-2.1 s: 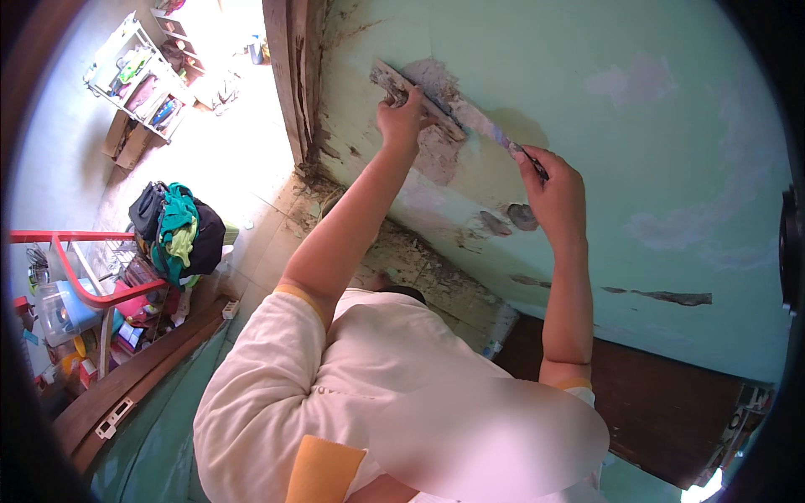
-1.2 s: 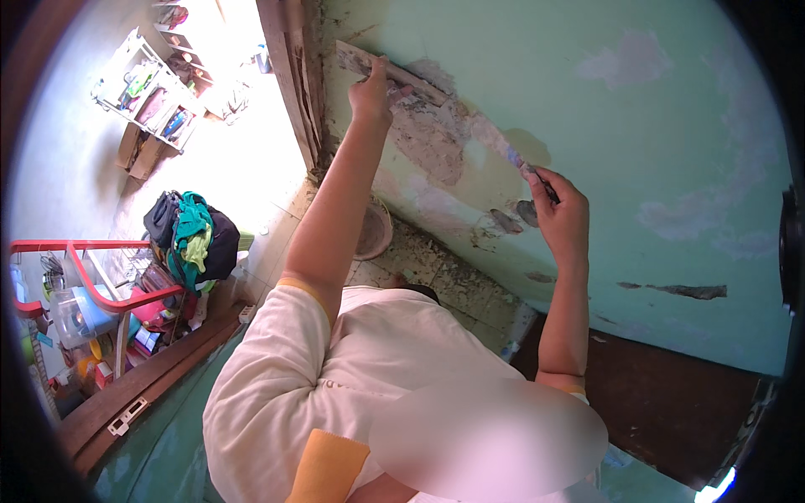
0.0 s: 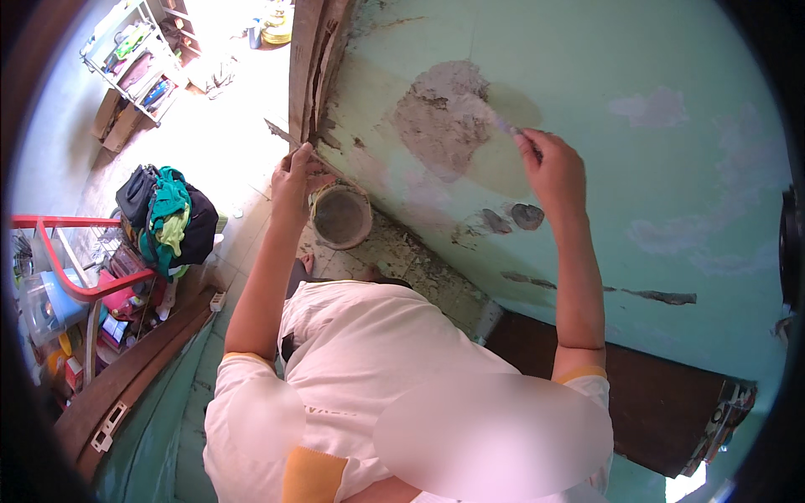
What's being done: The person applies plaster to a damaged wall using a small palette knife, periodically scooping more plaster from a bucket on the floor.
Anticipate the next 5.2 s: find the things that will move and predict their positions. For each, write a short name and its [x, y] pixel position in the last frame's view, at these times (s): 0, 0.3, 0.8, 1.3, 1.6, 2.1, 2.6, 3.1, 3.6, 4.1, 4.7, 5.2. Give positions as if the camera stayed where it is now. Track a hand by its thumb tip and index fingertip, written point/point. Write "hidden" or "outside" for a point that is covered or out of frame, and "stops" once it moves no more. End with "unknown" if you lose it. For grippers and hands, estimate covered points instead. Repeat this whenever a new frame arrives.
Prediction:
rectangular plastering trowel: [314, 163] [321, 167] [311, 177] [311, 180] [312, 184] [304, 187] [304, 193] [304, 201] [305, 204] [310, 205] [400, 164] [459, 188]
small putty knife: [499, 122] [496, 118] [495, 118] [500, 120] [499, 148] [497, 170] [494, 158] [498, 155] [493, 150] [500, 135] [503, 199] [504, 216]
left hand: [305, 145]/[311, 149] [308, 154]/[319, 154] [298, 167]/[308, 167] [298, 170]/[308, 171] [299, 171]/[308, 176] [290, 176]/[298, 179] [288, 184]/[297, 187] [288, 191]/[297, 194] [289, 194]/[298, 199] [295, 196]/[304, 198] [406, 159]/[390, 153] [470, 194]/[436, 177]
right hand: [517, 137]/[521, 136] [513, 130]/[518, 127] [515, 135]/[520, 132] [520, 138]/[526, 132] [520, 153]/[526, 148] [515, 174]/[520, 174] [523, 170]/[521, 158] [530, 169]/[515, 156] [528, 161]/[517, 146] [508, 164]/[520, 155] [494, 229]/[494, 228] [487, 237]/[485, 246]

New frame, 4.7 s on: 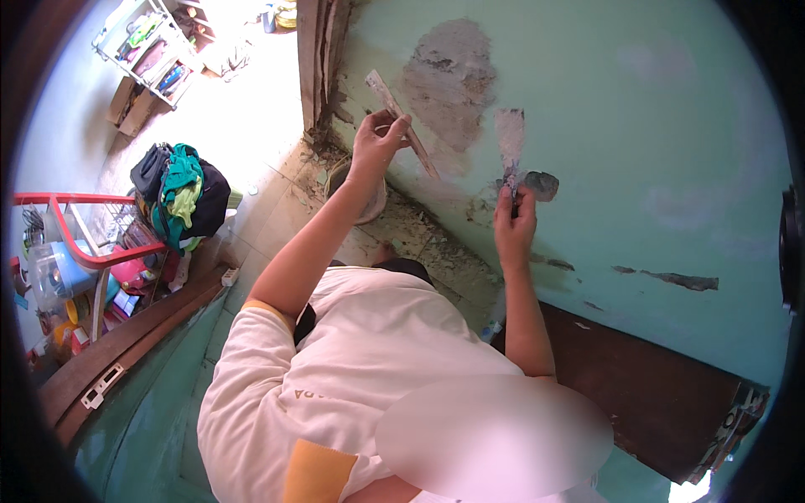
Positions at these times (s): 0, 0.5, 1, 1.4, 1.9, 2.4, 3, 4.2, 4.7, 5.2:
rectangular plastering trowel: [402, 123] [467, 152] [484, 143] [484, 135] [485, 138] [480, 137] [484, 132] [486, 125] [491, 128] [490, 107]
small putty knife: [511, 160] [514, 181] [524, 185] [520, 181] [519, 182] [513, 178] [511, 174] stops
left hand: [407, 116]/[394, 114] [478, 158]/[443, 142] [493, 152]/[458, 124] [494, 143]/[460, 115] [496, 144]/[461, 118] [487, 144]/[458, 115] [493, 142]/[462, 113] [487, 145]/[472, 112] [495, 140]/[469, 107] [501, 117]/[466, 88]
right hand: [502, 191]/[503, 191] [496, 202]/[495, 212] [509, 209]/[511, 216] [508, 207]/[509, 211] [508, 209]/[510, 214] [502, 205]/[507, 212] [500, 201]/[504, 208] stops

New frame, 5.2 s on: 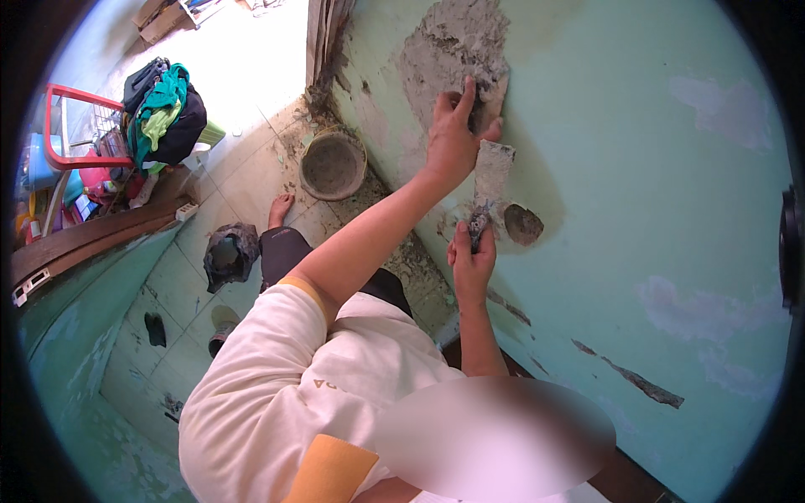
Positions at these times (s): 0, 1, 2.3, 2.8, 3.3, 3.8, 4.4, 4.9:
rectangular plastering trowel: [489, 113] [497, 76] hidden [470, 59] [373, 79] [320, 93] [288, 99] [288, 103]
small putty knife: [487, 195] [491, 193] [491, 190] [489, 185] [482, 127] [491, 124] [485, 146] [483, 161]
left hand: [498, 128]/[469, 82] [507, 98]/[470, 50] unknown
right hand: [462, 225]/[463, 232] [466, 220]/[467, 229] [465, 218]/[465, 224] [465, 214]/[465, 223] [475, 162]/[476, 165] [488, 148]/[492, 158] [482, 165]/[485, 171] [479, 181]/[480, 186]

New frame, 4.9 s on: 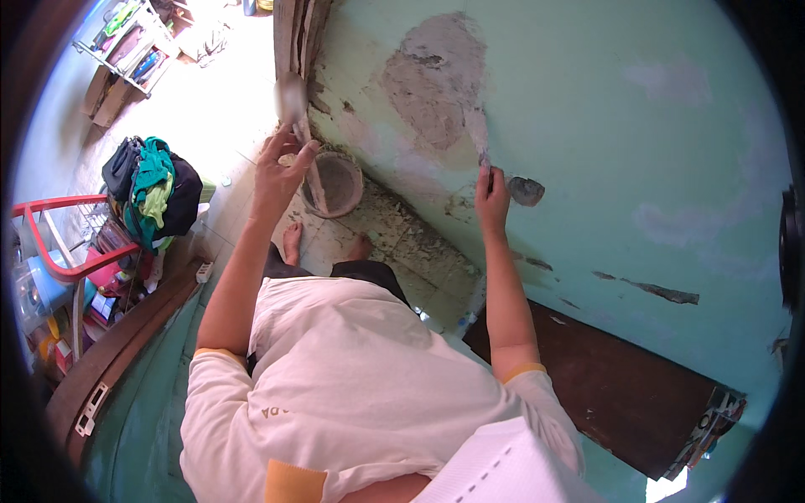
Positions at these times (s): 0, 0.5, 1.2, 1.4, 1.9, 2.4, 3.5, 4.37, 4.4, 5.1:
rectangular plastering trowel: [307, 147] [301, 151] [292, 148] [290, 151] [295, 150] [291, 149] [272, 162] [300, 207] [300, 207] [296, 163]
small putty knife: [482, 148] [477, 153] [462, 96] [474, 133] [472, 154] [483, 135] [471, 87] [358, 206] [357, 206] [360, 166]
left hand: [314, 145]/[293, 116] [305, 147]/[285, 122] [300, 148]/[281, 122] [297, 149]/[277, 122] [299, 149]/[280, 121] [298, 148]/[278, 121] [278, 158]/[257, 135] [293, 204]/[299, 196] [293, 203]/[299, 196] [287, 150]/[299, 149]
right hand: [484, 166]/[485, 170] [478, 171]/[481, 174] [468, 127]/[474, 131] [476, 154]/[480, 158] [474, 170]/[480, 172] [497, 152]/[506, 156] [492, 103]/[506, 106] [368, 213]/[374, 213] [368, 213]/[373, 212] [370, 177]/[368, 169]

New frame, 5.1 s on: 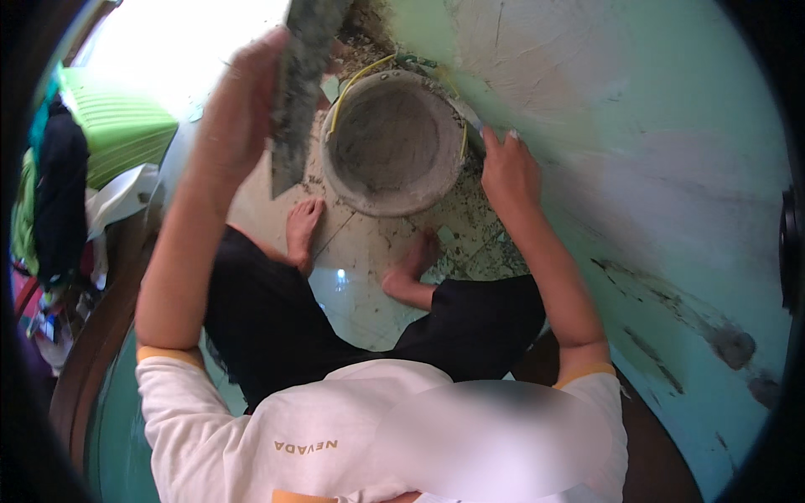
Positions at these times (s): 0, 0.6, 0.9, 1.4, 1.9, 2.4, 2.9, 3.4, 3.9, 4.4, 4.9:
rectangular plastering trowel: [302, 86] [300, 80] [298, 92] [296, 107] [295, 108] [297, 109] [299, 107] [300, 94] [282, 109] [276, 108] [283, 121]
small putty knife: [473, 121] [460, 160] [459, 150] [485, 137] [474, 138] [466, 95] [469, 108] [467, 152] [460, 128] [458, 125] [455, 114]
plaster bucket with yellow handle: [394, 143] [394, 143] [394, 140] [401, 135] [398, 135] [398, 135] [398, 135] [398, 135] [390, 130] [386, 124] [390, 130]
left hand: [267, 36]/[320, 40] [283, 55]/[317, 55] [283, 70]/[313, 69] [276, 87]/[311, 79] [274, 90]/[309, 82] [277, 91]/[311, 82] [277, 91]/[311, 82] [281, 77]/[313, 69] [260, 93]/[297, 80] [251, 98]/[287, 83] [263, 110]/[299, 97]
right hand: [492, 154]/[490, 132] [459, 192]/[479, 191] [448, 184]/[459, 184] [477, 169]/[493, 171] [486, 162]/[495, 150] [479, 113]/[481, 98] [489, 122]/[497, 116] [474, 182]/[491, 186] [455, 168]/[469, 166] [454, 162]/[470, 158] [471, 136]/[486, 132]

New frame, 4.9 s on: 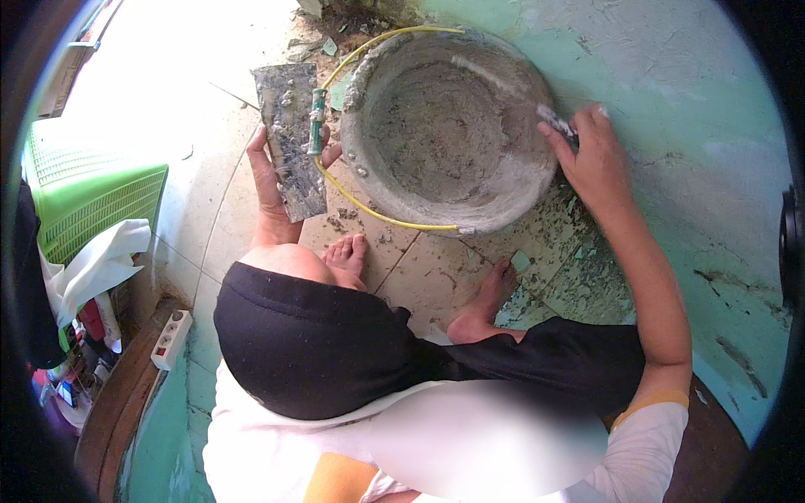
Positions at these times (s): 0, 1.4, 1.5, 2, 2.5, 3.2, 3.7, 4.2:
rectangular plastering trowel: [291, 141] [300, 136] [298, 133] [210, 12] hidden hidden hidden hidden
small putty knife: [528, 103] [442, 113] [445, 113] [608, 79] hidden hidden hidden hidden
left hand: [259, 129]/[308, 106] [268, 120]/[317, 103] [265, 118]/[314, 102] [165, 12]/outside unknown
right hand: [556, 131]/[572, 124] [458, 130]/[459, 129] [465, 135]/[463, 131] [627, 144]/[632, 125] unknown

